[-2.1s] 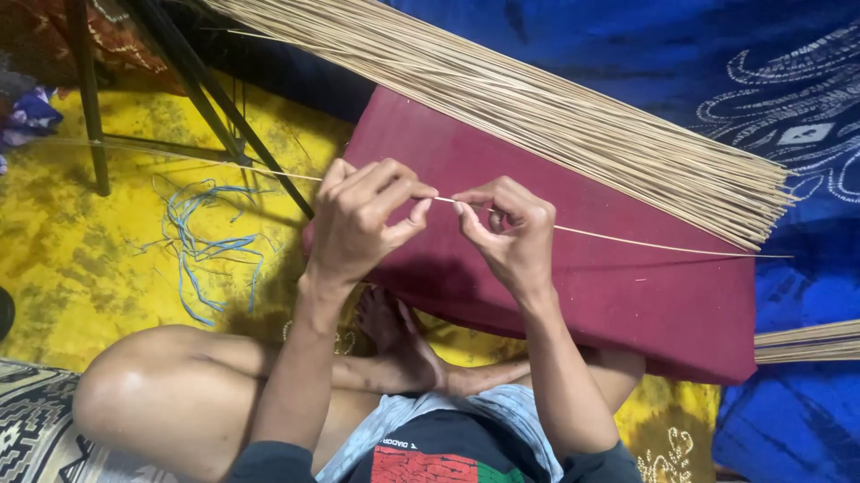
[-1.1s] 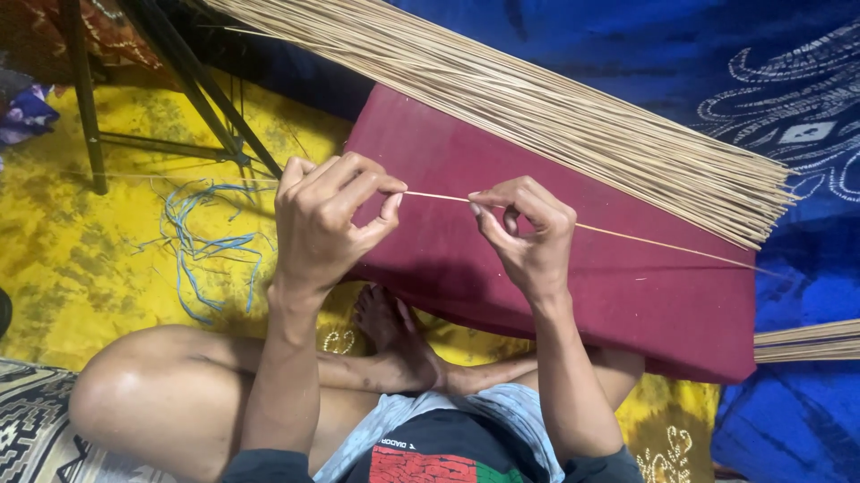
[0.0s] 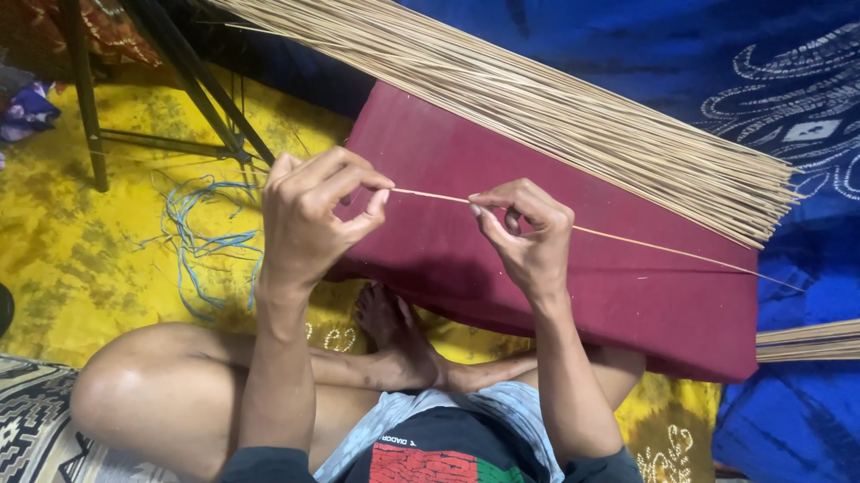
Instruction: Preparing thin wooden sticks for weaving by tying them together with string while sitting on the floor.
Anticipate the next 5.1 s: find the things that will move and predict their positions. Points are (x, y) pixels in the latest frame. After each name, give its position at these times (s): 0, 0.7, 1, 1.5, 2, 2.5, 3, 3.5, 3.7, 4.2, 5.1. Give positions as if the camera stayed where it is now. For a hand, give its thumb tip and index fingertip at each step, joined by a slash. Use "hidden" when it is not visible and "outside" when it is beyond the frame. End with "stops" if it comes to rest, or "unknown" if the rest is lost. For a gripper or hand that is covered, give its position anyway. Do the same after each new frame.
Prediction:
left hand: (386, 186)/(386, 188) (394, 189)/(392, 191) (421, 198)/(419, 199) (369, 182)/(371, 184) (369, 179)/(367, 188) (384, 182)/(378, 192) (376, 176)/(372, 188) (394, 180)/(390, 192) (389, 176)/(385, 188) (393, 178)/(389, 191) (402, 185)/(399, 195)
right hand: (475, 205)/(473, 201) (471, 210)/(467, 204) (466, 210)/(462, 205) (469, 201)/(460, 192) (464, 201)/(457, 194) (433, 201)/(426, 196) (443, 196)/(436, 188) (420, 197)/(414, 187) (434, 195)/(428, 184) (433, 195)/(427, 185) (437, 197)/(426, 193)

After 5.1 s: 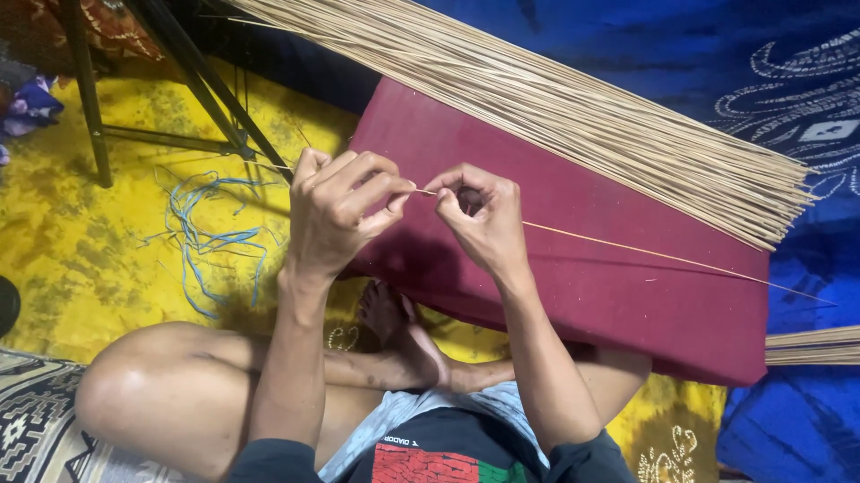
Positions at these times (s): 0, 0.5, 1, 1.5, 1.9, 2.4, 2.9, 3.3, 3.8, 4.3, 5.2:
left hand: (406, 181)/(402, 191) (407, 184)/(403, 191) (401, 179)/(398, 189) (403, 191)/(402, 189) (411, 192)/(412, 193) (404, 188)/(400, 189) (428, 199)/(426, 198) (429, 199)/(429, 199) (423, 202)/(425, 200) (264, 144)/(279, 138) (407, 205)/(411, 201)
right hand: (441, 193)/(430, 189) (435, 201)/(428, 190) (474, 209)/(466, 198) (481, 215)/(478, 211) (477, 215)/(472, 213) (477, 218)/(472, 214) (469, 215)/(463, 213) (469, 214)/(466, 209) (469, 217)/(462, 213) (474, 210)/(471, 208) (484, 226)/(479, 221)

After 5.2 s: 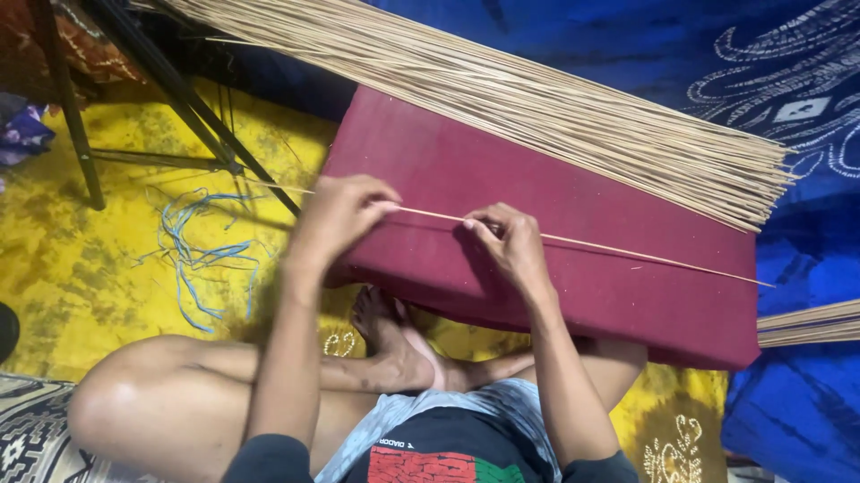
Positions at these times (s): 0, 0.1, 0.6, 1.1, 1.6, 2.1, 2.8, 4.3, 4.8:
thin tapered wooden stick: (443, 216) (449, 222) (470, 221) (515, 208) (525, 237) stops
left hand: (391, 210)/(396, 207) (417, 219)/(421, 218) (404, 212)/(402, 204) (479, 225)/(472, 194) (519, 141)/(533, 122) (512, 142)/(525, 111) (516, 151)/(525, 103) (532, 149)/(531, 102) (527, 148)/(530, 101)
right hand: (471, 226)/(465, 222) (473, 232)/(468, 226) (503, 234)/(502, 225) (540, 215)/(538, 212) (552, 155)/(559, 136) (552, 156)/(593, 106) (552, 155)/(588, 128) (552, 157)/(578, 131) (552, 156)/(580, 127)

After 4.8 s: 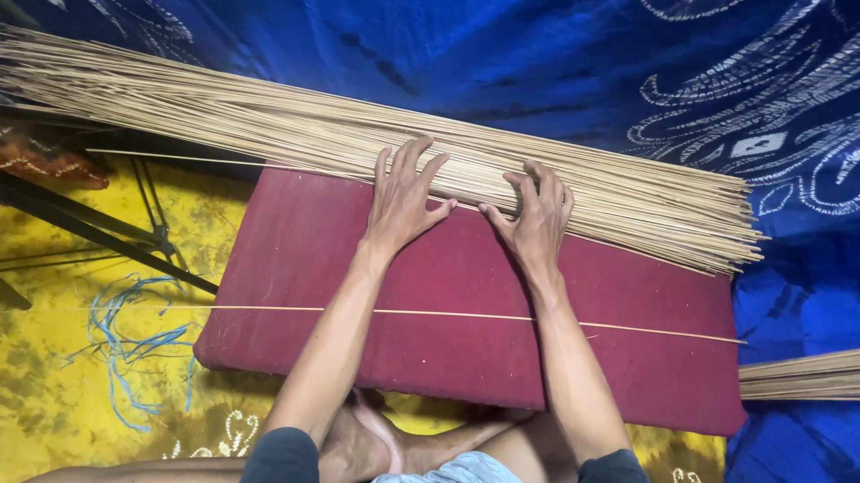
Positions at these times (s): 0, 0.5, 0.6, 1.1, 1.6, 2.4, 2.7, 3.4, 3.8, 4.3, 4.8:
left hand: (451, 204)/(446, 157) (451, 203)/(446, 157) (451, 203)/(446, 157) (459, 193)/(443, 150) (454, 141)/(455, 144) (458, 140)/(453, 135) (458, 141)/(453, 139) (466, 151)/(457, 151) (486, 160)/(485, 155) (503, 160)/(503, 155) (438, 162)/(442, 159)
right hand: (480, 209)/(504, 178) (480, 209)/(505, 177) (479, 209)/(504, 178) (479, 207)/(505, 174) (478, 206)/(503, 172) (472, 207)/(504, 169) (500, 184)/(515, 158) (533, 181)/(534, 167) (528, 183)/(531, 169) (542, 176)/(543, 166) (636, 199)/(640, 199)

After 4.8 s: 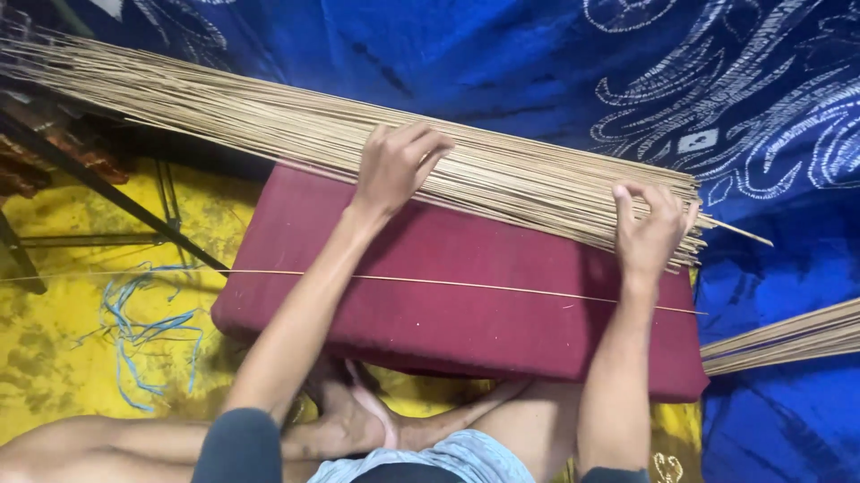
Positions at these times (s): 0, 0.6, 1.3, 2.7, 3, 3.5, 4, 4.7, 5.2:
thicker pale wooden stick: (490, 157) (471, 243) (460, 246) (450, 225) (442, 223) (435, 224) (423, 223) (432, 235) (427, 236)
left hand: (447, 150)/(451, 148) (346, 254)/(347, 251) (233, 272)/(241, 274) (303, 235)/(303, 231) (263, 232)/(262, 228) (272, 232)/(264, 235) (240, 232)/(237, 229) (289, 225)/(287, 226) (287, 234)/(281, 241)
right hand: (616, 188)/(620, 188) (532, 244)/(529, 241) (558, 251)/(556, 245) (359, 233)/(349, 221) (358, 224)/(354, 217) (315, 230)/(322, 230) (321, 229)/(310, 218) (318, 235)/(314, 232) (333, 237)/(335, 236)

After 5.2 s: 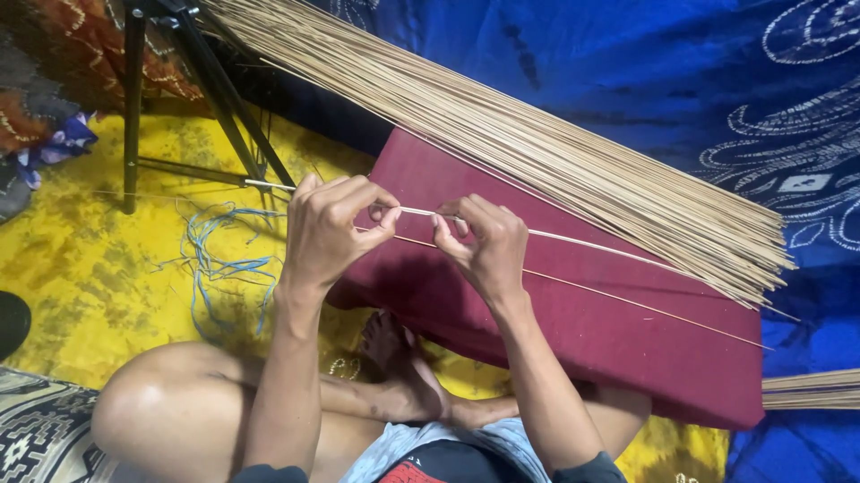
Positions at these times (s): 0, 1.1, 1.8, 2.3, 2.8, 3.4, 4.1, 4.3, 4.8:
thicker pale wooden stick: (533, 232) (533, 237) (518, 241) (525, 235) (525, 235) (526, 250) (498, 226) stops
left hand: (396, 206)/(391, 212) (411, 206)/(401, 207) (395, 176)/(385, 171) (396, 179)/(394, 161) (391, 176)/(389, 159) (386, 178)/(390, 158) (387, 181)/(381, 159) stops
right hand: (436, 217)/(437, 216) (430, 217)/(434, 221) (433, 201)/(425, 198) (421, 194)/(423, 189) (417, 188)/(416, 189) (416, 190)/(413, 192) (411, 190)/(405, 183) (412, 190)/(408, 187) (416, 190)/(409, 189)

